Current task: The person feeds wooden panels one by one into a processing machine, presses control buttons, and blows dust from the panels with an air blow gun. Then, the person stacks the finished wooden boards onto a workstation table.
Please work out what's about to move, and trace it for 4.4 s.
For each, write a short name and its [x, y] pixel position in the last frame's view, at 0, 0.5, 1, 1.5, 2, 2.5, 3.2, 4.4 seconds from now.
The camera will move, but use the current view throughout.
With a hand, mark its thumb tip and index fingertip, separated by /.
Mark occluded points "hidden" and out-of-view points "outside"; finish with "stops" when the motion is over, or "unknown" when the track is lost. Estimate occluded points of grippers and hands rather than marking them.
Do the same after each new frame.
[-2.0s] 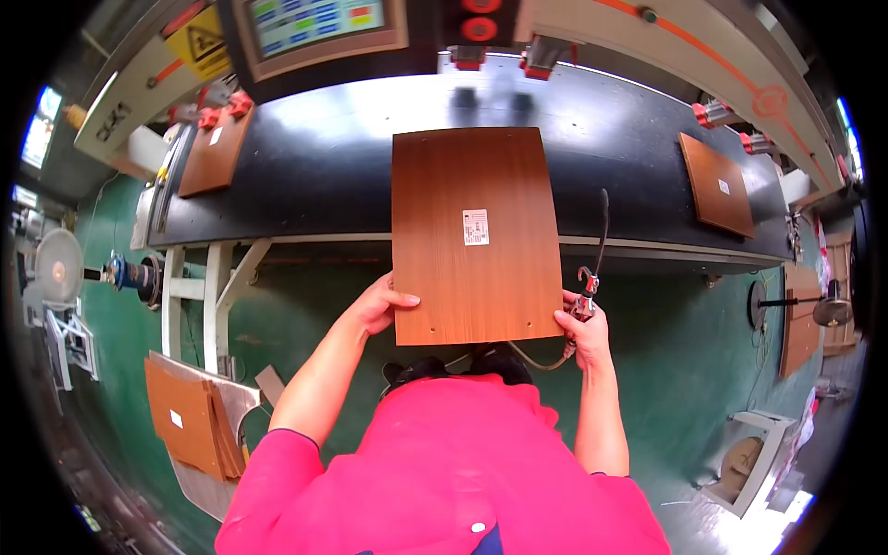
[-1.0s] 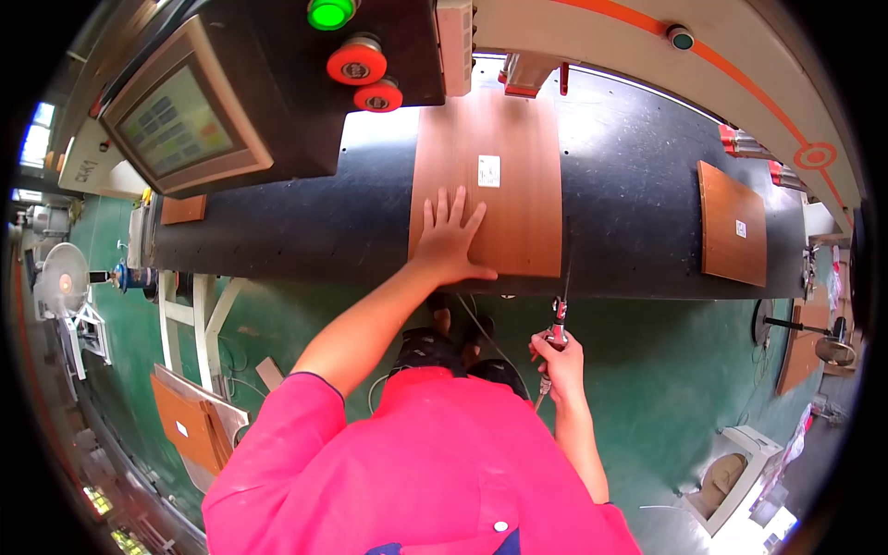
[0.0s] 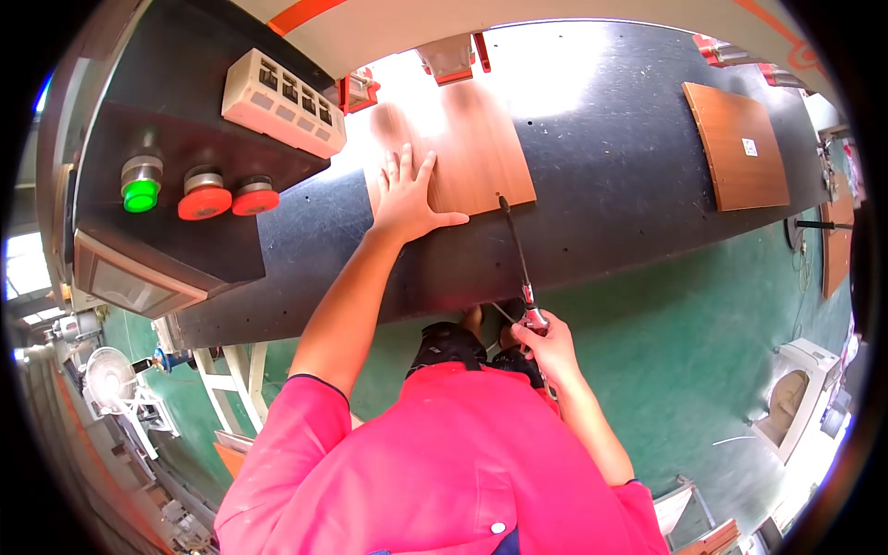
air blow gun with long nozzle: [531, 308] [551, 338] [543, 336] [559, 370] [576, 391] [496, 418] [433, 485] [641, 227]
right hand: [517, 328]/[521, 327] [535, 357]/[540, 357] [526, 356]/[532, 355] [542, 389]/[549, 390] [560, 409]/[560, 406] [493, 436]/[493, 434] [434, 485]/[435, 491] [648, 235]/[608, 256]

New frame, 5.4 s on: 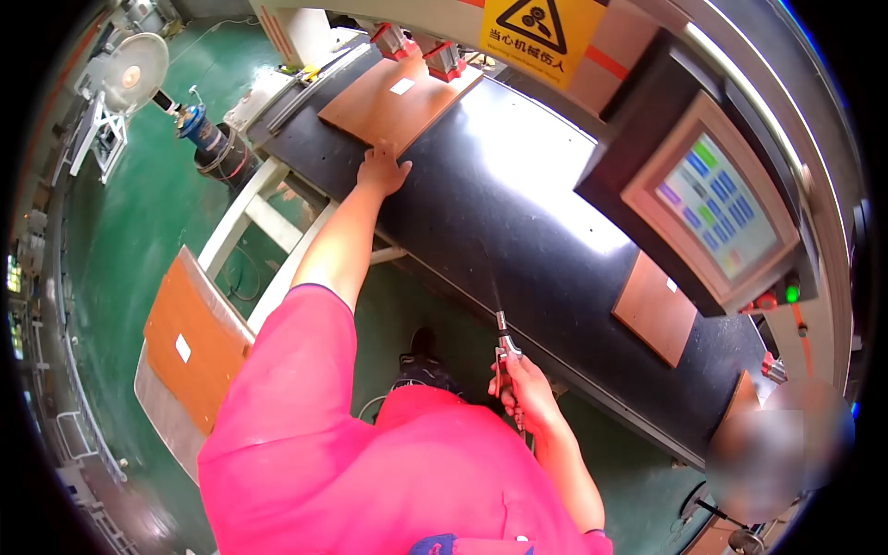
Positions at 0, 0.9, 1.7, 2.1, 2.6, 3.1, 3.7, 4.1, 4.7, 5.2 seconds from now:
brown wooden panel with white label: [397, 97] [397, 231] [508, 373] [662, 428] [726, 442] [735, 429] [739, 420] stops
air blow gun with long nozzle: [505, 344] [516, 320] [622, 458] [632, 525] [630, 536] [665, 519] [679, 496] [657, 453] [571, 429] [505, 435]
left hand: [407, 163]/[391, 144] [341, 269]/[351, 272] [411, 398]/[435, 385] [609, 397]/[598, 392] [728, 405]/[710, 403] [730, 392]/[718, 389] [734, 408]/[728, 399] [450, 458]/[442, 453] [249, 408]/[265, 402] [222, 377]/[235, 378]
right hand: [514, 351]/[498, 368] [519, 330]/[505, 340] [619, 470]/[604, 469] [631, 528]/[621, 523] [628, 539]/[622, 533] [664, 522]/[658, 520] [677, 502]/[669, 504] [658, 459]/[647, 464] [576, 441]/[564, 447] [512, 449]/[505, 455]

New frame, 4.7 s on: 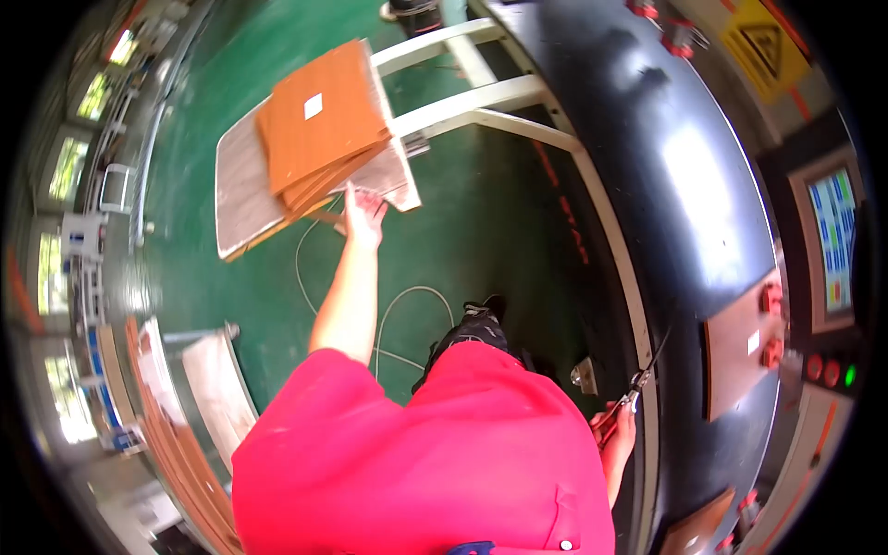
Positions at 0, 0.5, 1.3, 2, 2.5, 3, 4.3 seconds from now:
brown wooden panel with white label: [322, 111] [319, 113] [460, 178] [608, 103] [612, 43] [616, 30] [597, 39]
air blow gun with long nozzle: [634, 388] [583, 348] [623, 365] [685, 293] [667, 187] [662, 171] [662, 166]
left hand: [345, 184]/[362, 193] [341, 143]/[348, 155] [423, 262]/[429, 229] [562, 120]/[567, 115] [580, 51]/[553, 33] [601, 63]/[584, 29] outside
right hand: [631, 403]/[614, 404] [581, 367]/[568, 371] [622, 377]/[607, 383] [682, 301]/[666, 314] [667, 190]/[654, 200] [660, 174]/[649, 183] [659, 170]/[649, 176]

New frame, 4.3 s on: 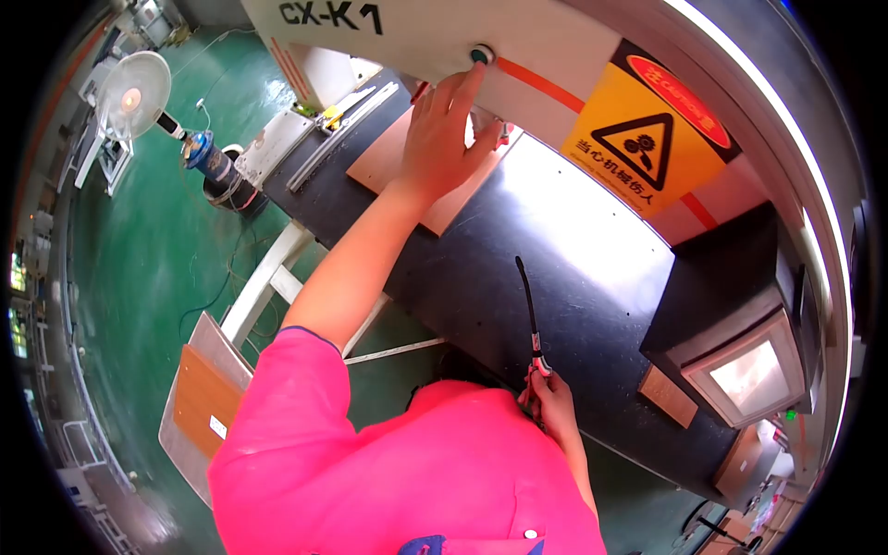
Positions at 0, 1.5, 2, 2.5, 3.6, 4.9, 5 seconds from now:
brown wooden panel with white label: [669, 395] [691, 400] [677, 399] [673, 405] [690, 373] [683, 366] [683, 366]
air blow gun with long nozzle: [537, 358] [661, 504] [656, 508] [657, 507] [666, 494] [582, 522] [565, 526]
left hand: [496, 129]/[478, 70] [658, 429]/[657, 411] [672, 412]/[680, 376] [661, 426]/[672, 399] [703, 381]/[701, 356] [488, 493]/[484, 488] [465, 490]/[463, 486]
right hand: [536, 372]/[528, 377] [660, 509]/[648, 514] [654, 515]/[644, 519] [655, 515]/[645, 520] [665, 501]/[655, 505] [581, 531]/[573, 531] [565, 536]/[557, 535]

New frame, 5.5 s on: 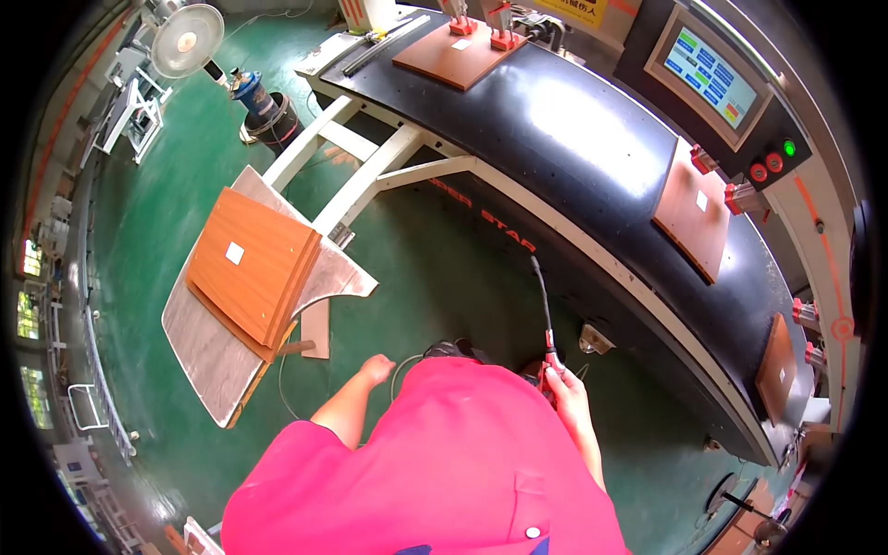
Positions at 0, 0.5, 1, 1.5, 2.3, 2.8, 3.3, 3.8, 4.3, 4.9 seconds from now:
air blow gun with long nozzle: [551, 352] [543, 352] [538, 356] [548, 317] [516, 206] [528, 208] [568, 228] [701, 283] [792, 290] [764, 296]
left hand: [394, 364]/[390, 369] [410, 347]/[407, 351] [413, 359]/[411, 360] [407, 360]/[403, 364] [400, 363]/[398, 368] [409, 355]/[406, 358] [424, 350]/[419, 353] [475, 347]/[472, 351] [510, 323]/[507, 327] [529, 269]/[525, 273]
right hand: [549, 369]/[542, 370] [542, 369]/[533, 370] [537, 373]/[529, 373] [554, 326]/[539, 350] [521, 203]/[504, 231] [535, 214]/[519, 242] [575, 235]/[560, 260] [705, 289]/[683, 297] [796, 292]/[779, 293] [766, 303]/[749, 302]

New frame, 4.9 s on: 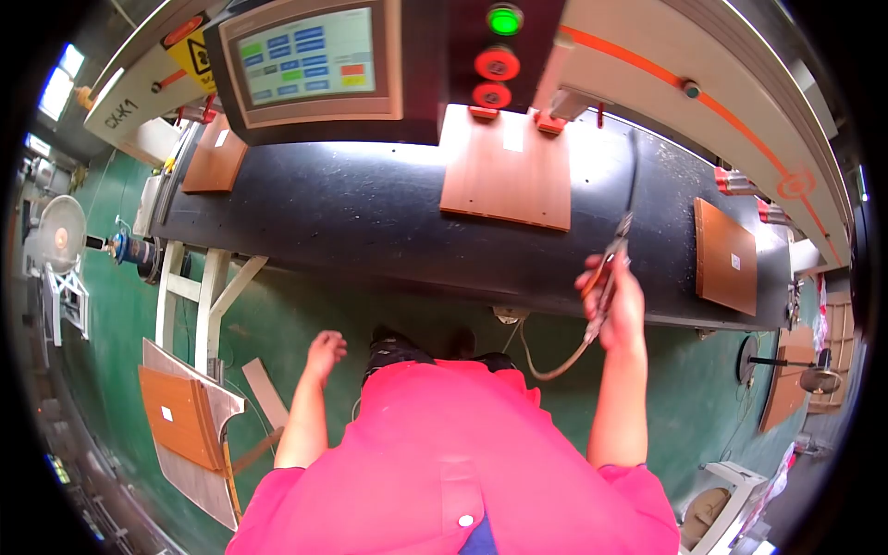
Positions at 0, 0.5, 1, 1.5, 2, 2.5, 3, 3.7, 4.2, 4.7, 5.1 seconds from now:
brown wooden panel with white label: [216, 153] [216, 153] [219, 166] [259, 209] [271, 214] [320, 258] [265, 237] [256, 226] [224, 170] [226, 156] [224, 154]
air blow gun with long nozzle: [617, 244] [462, 269] [271, 230] [313, 261] [367, 328] [482, 419] [462, 396] [361, 308] [332, 284] [320, 265] [318, 256]
left hand: [337, 335]/[341, 336] [223, 206]/[221, 203] [238, 205]/[226, 190] [218, 241]/[209, 246] [234, 256]/[242, 243] [291, 327]/[299, 307] [279, 278]/[280, 270] [253, 253]/[243, 225] [234, 179]/[220, 169] [236, 151]/[224, 142] [233, 150]/[221, 142]
right hand: [624, 253]/[593, 264] [467, 280]/[447, 306] [270, 230]/[278, 259] [313, 261]/[315, 291] [369, 334]/[369, 364] [485, 427]/[483, 443] [465, 402]/[462, 421] [362, 313]/[368, 342] [333, 289]/[334, 313] [319, 266]/[320, 290] [317, 258]/[317, 283]

